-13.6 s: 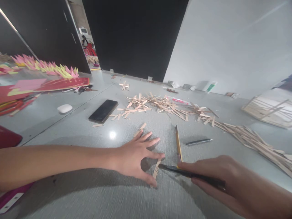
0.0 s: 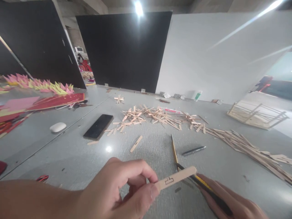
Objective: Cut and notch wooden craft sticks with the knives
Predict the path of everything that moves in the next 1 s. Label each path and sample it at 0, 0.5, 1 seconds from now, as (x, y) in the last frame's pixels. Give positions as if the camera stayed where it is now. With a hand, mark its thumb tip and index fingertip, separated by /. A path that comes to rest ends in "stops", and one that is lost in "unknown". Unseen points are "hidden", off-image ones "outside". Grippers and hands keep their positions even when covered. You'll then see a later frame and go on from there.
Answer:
marked wooden craft stick: (172, 179) (170, 176) (164, 170)
left hand: (162, 184)/(154, 198) (161, 184)/(152, 196) (155, 174)/(152, 183)

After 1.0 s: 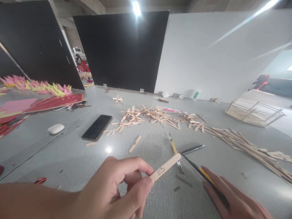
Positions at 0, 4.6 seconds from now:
marked wooden craft stick: (162, 170) (150, 169)
yellow and black utility knife: (208, 179) (215, 182)
left hand: (153, 174)/(150, 183) (149, 172)/(142, 181)

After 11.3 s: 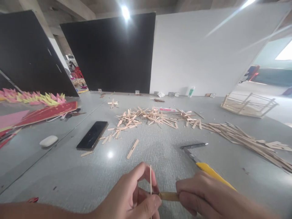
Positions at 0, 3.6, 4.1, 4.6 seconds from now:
marked wooden craft stick: (151, 186) (151, 182) (158, 196) (159, 198)
yellow and black utility knife: (211, 172) (211, 172) (203, 175) (182, 191)
left hand: (169, 196)/(155, 193) (153, 186)/(150, 199) (150, 188)/(131, 208) outside/(171, 194)

